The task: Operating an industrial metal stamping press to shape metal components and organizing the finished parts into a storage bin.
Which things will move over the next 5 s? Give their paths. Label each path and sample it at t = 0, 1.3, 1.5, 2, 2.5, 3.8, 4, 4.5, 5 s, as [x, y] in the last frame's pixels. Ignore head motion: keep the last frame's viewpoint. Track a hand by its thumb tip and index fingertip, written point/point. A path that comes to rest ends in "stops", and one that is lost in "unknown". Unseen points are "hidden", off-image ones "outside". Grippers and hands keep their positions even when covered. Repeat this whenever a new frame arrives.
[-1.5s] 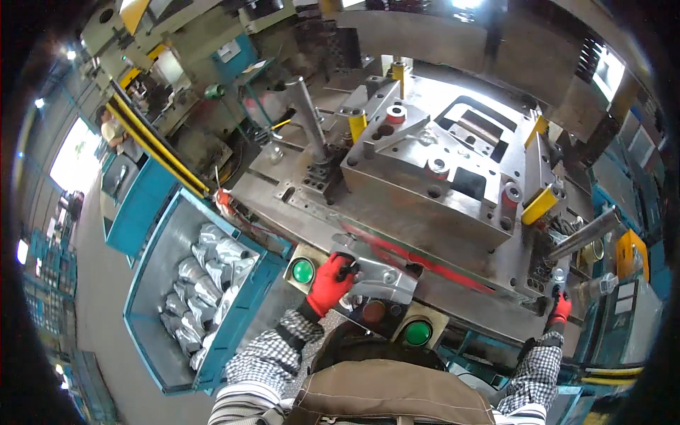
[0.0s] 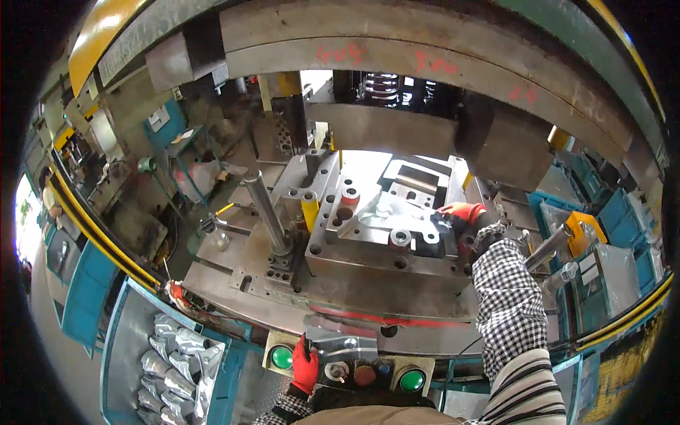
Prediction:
stamped silver metal bracket: [395, 220] [489, 243] [489, 243] [469, 238] [456, 235] [433, 221] [445, 251] [363, 346] [346, 343]
stamped silver metal bracket: hidden [539, 286] [539, 286] [539, 286] [539, 286] [539, 286] [532, 285] [528, 306] [505, 344]
left hand: [314, 349]/[303, 334] [278, 363]/[267, 344] [273, 360]/[261, 344] [278, 361]/[271, 348] [374, 197]/[366, 177] [370, 191]/[360, 177] [332, 240]/[328, 226] [320, 352]/[313, 340] [308, 354]/[299, 335]
right hand: [439, 221]/[430, 214] [406, 387]/[418, 364] [405, 386]/[414, 363] [410, 384]/[421, 364] [429, 378]/[436, 367] [503, 297]/[505, 299] [518, 296]/[521, 296] [532, 328]/[536, 320] [524, 351]/[525, 334]

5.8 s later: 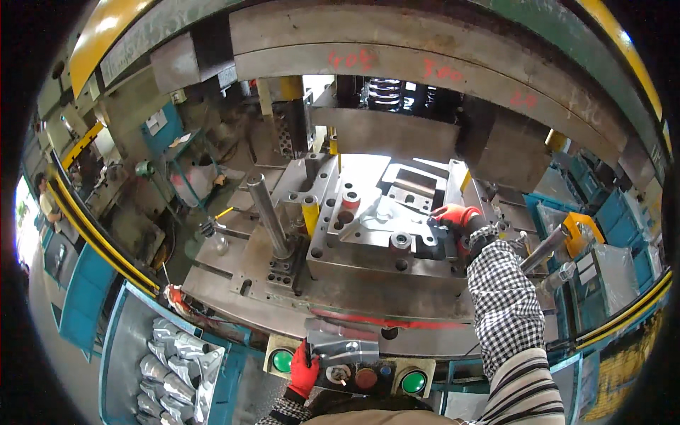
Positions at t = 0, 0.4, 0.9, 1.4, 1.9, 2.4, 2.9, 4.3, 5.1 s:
stamped silver metal bracket: [395, 221] [398, 224] [398, 224] [398, 224] [398, 224] [398, 224] [386, 223] [341, 346] [342, 347]
stamped silver metal bracket: hidden [514, 283] [514, 283] [514, 283] [514, 283] [514, 283] [514, 283] [454, 281] [384, 222]
left hand: [314, 356]/[301, 339] [281, 359]/[260, 340] [273, 358]/[259, 345] [281, 347]/[271, 339] [276, 348]/[273, 345] [266, 298]/[264, 289] [358, 204]/[354, 190] [307, 361]/[293, 350] [313, 353]/[297, 339]
right hand: [426, 219]/[425, 211] [431, 361]/[421, 338] [405, 381]/[420, 361] [403, 379]/[428, 360] [402, 379]/[424, 362] [509, 332]/[509, 332] [498, 298]/[502, 300] [493, 297]/[493, 280] [413, 216]/[418, 201]

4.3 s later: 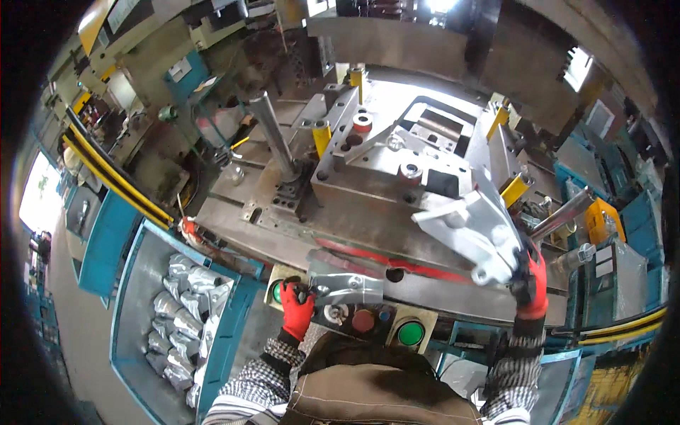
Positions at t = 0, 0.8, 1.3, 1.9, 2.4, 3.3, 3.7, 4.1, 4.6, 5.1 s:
stamped silver metal bracket: [475, 232] [410, 157] [419, 153] [419, 153] [419, 153] [419, 153] [417, 153] [384, 180] [356, 288] [344, 284]
stamped silver metal bracket: hidden hidden [536, 251] [536, 251] [536, 251] [536, 251] [536, 251] [536, 251] [535, 247] [553, 295]
left hand: [309, 294]/[296, 280] [317, 287]/[305, 270] [307, 281]/[295, 264] [279, 297]/[265, 281] [278, 298]/[266, 283] [367, 166]/[359, 143] [390, 123]/[382, 109] [312, 182]/[316, 162] [319, 293]/[314, 280] [310, 286]/[302, 269]
right hand: [514, 260]/[516, 241] [441, 155]/[449, 140] [437, 322]/[440, 304] [408, 335]/[431, 314] [408, 333]/[429, 317] [418, 332]/[430, 318] [496, 333]/[501, 328] [535, 278]/[540, 275] [534, 261]/[536, 263] [544, 334]/[544, 326]

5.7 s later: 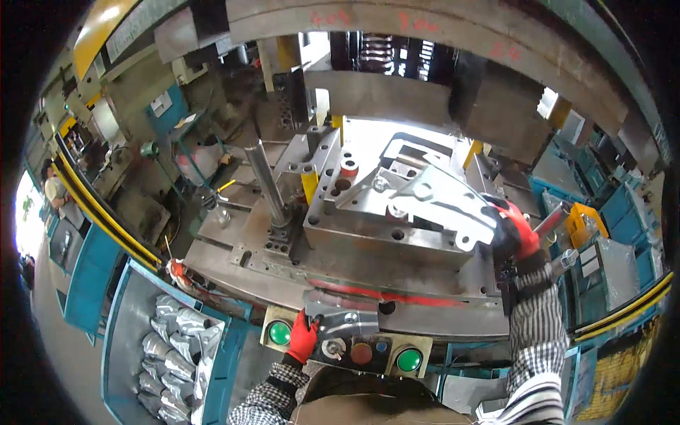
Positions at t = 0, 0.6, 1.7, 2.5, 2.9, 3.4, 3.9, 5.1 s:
stamped silver metal bracket: [444, 204] [399, 194] [399, 193] [399, 193] [399, 193] [401, 183] [364, 322] [341, 317]
stamped silver metal bracket: hidden hidden [523, 269] [523, 269] [523, 269] [523, 269] [519, 268] [473, 232]
left hand: [313, 320]/[301, 307] [316, 323]/[304, 307] [278, 337]/[262, 320] [270, 333]/[264, 322] [370, 185]/[362, 165] [373, 159]/[367, 145] [326, 319]/[321, 307] [312, 327]/[300, 308]
right hand: [484, 212]/[473, 204] [425, 189]/[428, 175] [406, 365]/[421, 347] [406, 365]/[415, 344] [418, 363]/[425, 350] [507, 335]/[512, 332] [510, 283]/[514, 285] [496, 247]/[492, 231]

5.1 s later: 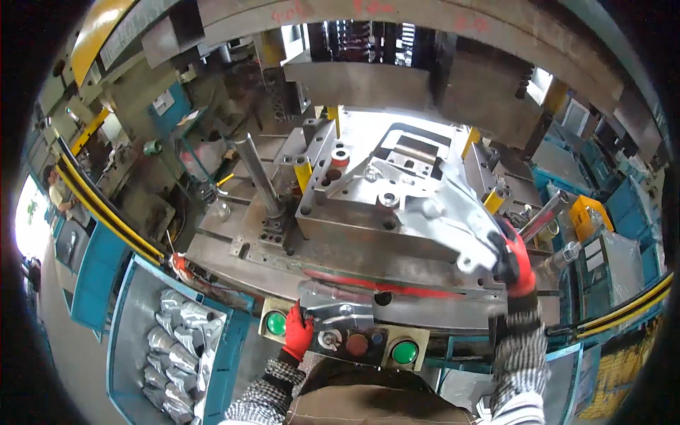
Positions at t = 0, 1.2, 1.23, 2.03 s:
stamped silver metal bracket: [457, 218] [399, 179] stops
left hand: [309, 317]/[296, 298] [274, 325]/[260, 309] stops
right hand: [493, 237]/[489, 220] [410, 357]/[419, 339] [407, 357]/[417, 338] [402, 356]/[417, 337]

